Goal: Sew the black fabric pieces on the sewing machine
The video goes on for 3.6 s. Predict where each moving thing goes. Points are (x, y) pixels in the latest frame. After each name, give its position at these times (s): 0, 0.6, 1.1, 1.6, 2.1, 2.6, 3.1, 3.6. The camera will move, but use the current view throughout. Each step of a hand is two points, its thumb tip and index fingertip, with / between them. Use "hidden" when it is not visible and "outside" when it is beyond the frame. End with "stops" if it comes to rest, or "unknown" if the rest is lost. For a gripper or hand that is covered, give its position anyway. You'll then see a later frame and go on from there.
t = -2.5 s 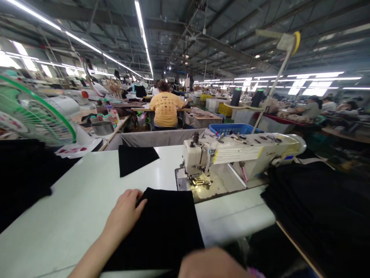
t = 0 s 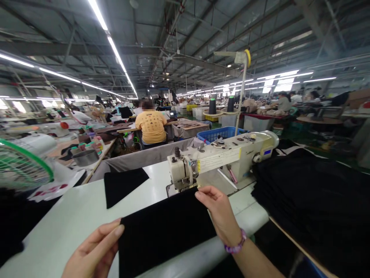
black fabric piece: (165, 230) (163, 237) (148, 246) (144, 246) (168, 256) (171, 245) (170, 244) (164, 232)
left hand: (120, 230)/(117, 226) (122, 230)/(118, 235) unknown
right hand: (195, 194)/(197, 193) (196, 199)/(200, 197) (188, 207)/(190, 201) outside/(190, 265) (213, 271)/(202, 274) (212, 257)/(202, 259) (213, 257)/(201, 259) (209, 249)/(196, 247)

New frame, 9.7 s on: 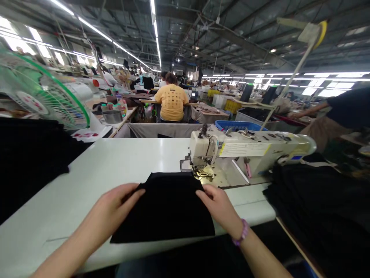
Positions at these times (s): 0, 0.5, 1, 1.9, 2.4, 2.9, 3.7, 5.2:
black fabric piece: (168, 210) (169, 209) (175, 220) (174, 222) (184, 216) (151, 203) (181, 206) (174, 172)
left hand: (144, 195)/(142, 198) (154, 182)/(154, 184) (145, 194)/(144, 188) (142, 191)/(136, 191) unknown
right hand: (198, 193)/(204, 205) (194, 193)/(192, 194) (201, 182)/(197, 181) (210, 188)/(211, 184) (209, 183)/(209, 183) (184, 243)/(185, 234) (220, 228)/(210, 226) (203, 191)/(199, 189)

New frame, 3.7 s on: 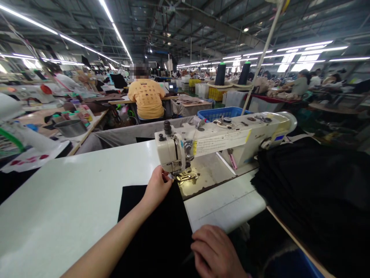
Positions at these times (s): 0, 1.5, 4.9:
black fabric piece: (153, 233) (144, 188) hidden
left hand: (172, 179)/(169, 174) (175, 204)/(179, 198) unknown
right hand: (204, 248)/(192, 251) (184, 201)/(179, 200) (132, 168)/(136, 173)

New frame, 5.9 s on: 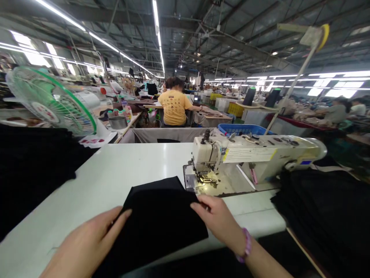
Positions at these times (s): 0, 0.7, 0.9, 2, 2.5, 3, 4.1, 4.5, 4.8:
black fabric piece: (159, 224) (156, 217) (164, 218) (176, 221) (175, 217) (151, 209) (177, 217) (174, 204) (173, 191)
left hand: (128, 208)/(125, 216) (135, 197)/(128, 197) (131, 199)/(128, 193) unknown
right hand: (191, 204)/(194, 215) (182, 186)/(180, 185) (192, 186)/(190, 187) (213, 190)/(212, 189) (212, 188)/(214, 189) (204, 236)/(204, 215) (221, 235)/(213, 236) (215, 227)/(209, 229) (211, 213)/(205, 212)

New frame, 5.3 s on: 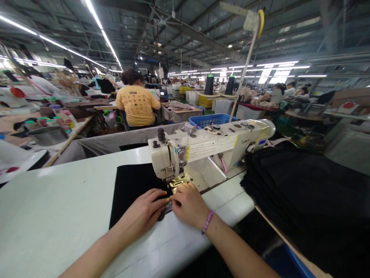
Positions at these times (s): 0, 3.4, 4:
black fabric piece: (136, 191) (112, 186) (112, 186)
black fabric piece: hidden outside (126, 249)
right hand: (174, 201)/(171, 203) (161, 256)/(158, 264) (158, 210)/(151, 211)

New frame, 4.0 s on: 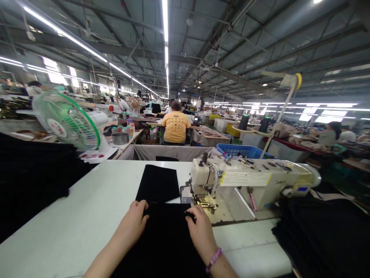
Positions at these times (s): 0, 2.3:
black fabric piece: (163, 241) (196, 266)
left hand: (146, 216)/(149, 213) (160, 224)/(149, 220)
right hand: (190, 219)/(185, 217) (231, 224)/(231, 222)

